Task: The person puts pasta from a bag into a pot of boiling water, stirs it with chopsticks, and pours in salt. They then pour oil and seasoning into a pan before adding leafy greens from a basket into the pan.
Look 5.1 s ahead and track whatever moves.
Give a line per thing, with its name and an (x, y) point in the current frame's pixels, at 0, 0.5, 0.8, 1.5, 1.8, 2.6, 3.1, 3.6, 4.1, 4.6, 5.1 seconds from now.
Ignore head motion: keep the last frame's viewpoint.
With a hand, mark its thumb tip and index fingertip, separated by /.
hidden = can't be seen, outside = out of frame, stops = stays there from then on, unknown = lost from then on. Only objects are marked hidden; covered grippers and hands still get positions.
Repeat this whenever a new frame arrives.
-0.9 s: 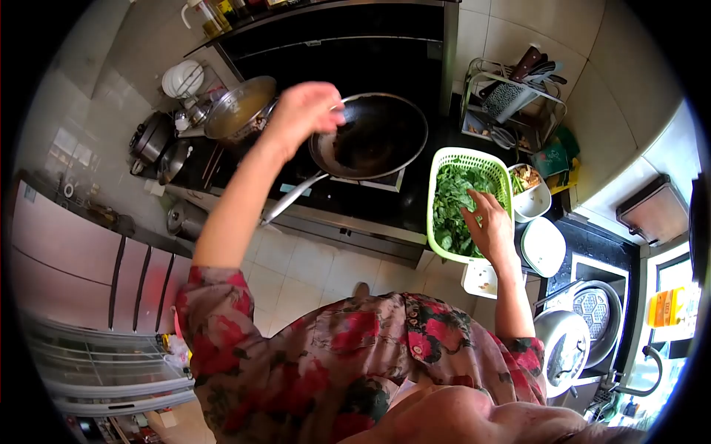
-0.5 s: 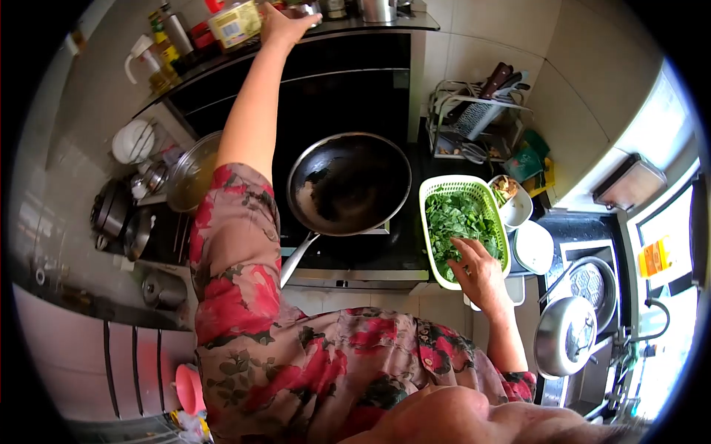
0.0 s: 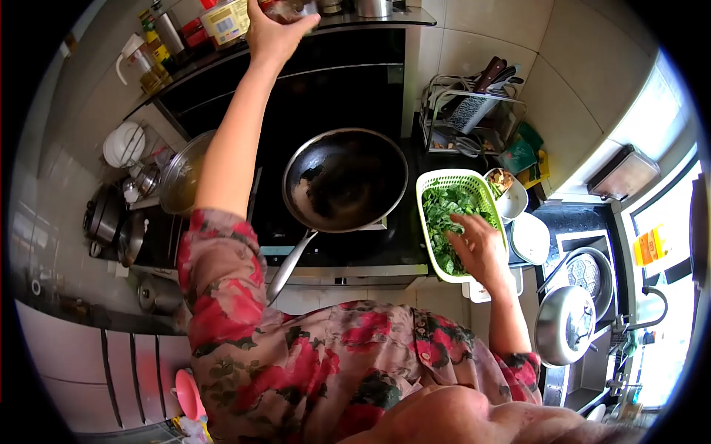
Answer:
small round seasoning jar: (287, 9) (314, 211) (307, 227) (299, 207) (272, 210) (293, 205) (295, 149) (282, 14) hidden hidden hidden
small seasoning spoon: hidden (329, 213) (326, 237) (331, 182) (334, 153) (340, 169) hidden hidden hidden hidden hidden
left hand: (318, 23)/outside (333, 225)/(277, 183) (320, 239)/(279, 201) (313, 221)/(273, 177) (291, 222)/(247, 184) (310, 221)/(268, 176) (312, 166)/(266, 114) (298, 16)/(250, 0) (303, 173)/(290, 169) (322, 266)/(323, 264) (337, 278)/(337, 276)
right hand: (449, 237)/(455, 216) (345, 210)/(343, 196) (343, 230)/(338, 227) (365, 166)/(358, 171) (361, 144)/(356, 146) (375, 159)/(368, 161) (418, 171)/(416, 160) (509, 254)/(504, 249) (499, 266)/(511, 267) (491, 258)/(487, 261) (485, 262)/(486, 263)

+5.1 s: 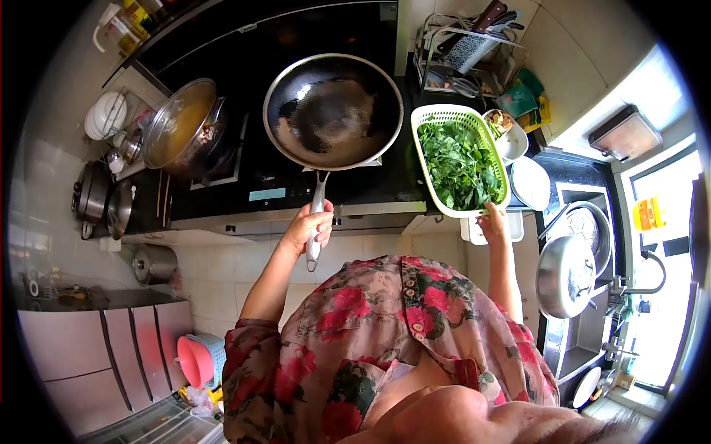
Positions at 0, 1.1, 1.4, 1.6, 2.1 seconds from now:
light green plastic basket: (460, 160) (472, 137) (413, 125) (338, 102) (281, 75)
chopped leafy greens: (459, 165) (465, 141) (420, 130) (343, 107) (273, 76)
left hand: (330, 213)/(330, 211) (282, 178)/(291, 179) (303, 129)/(314, 129) (268, 116)/(279, 114) (246, 91)/(223, 81)
right hand: (486, 201)/(487, 203) (531, 182)/(528, 180) (492, 159)/(486, 154) (428, 112)/(429, 103) (280, 105)/(284, 71)

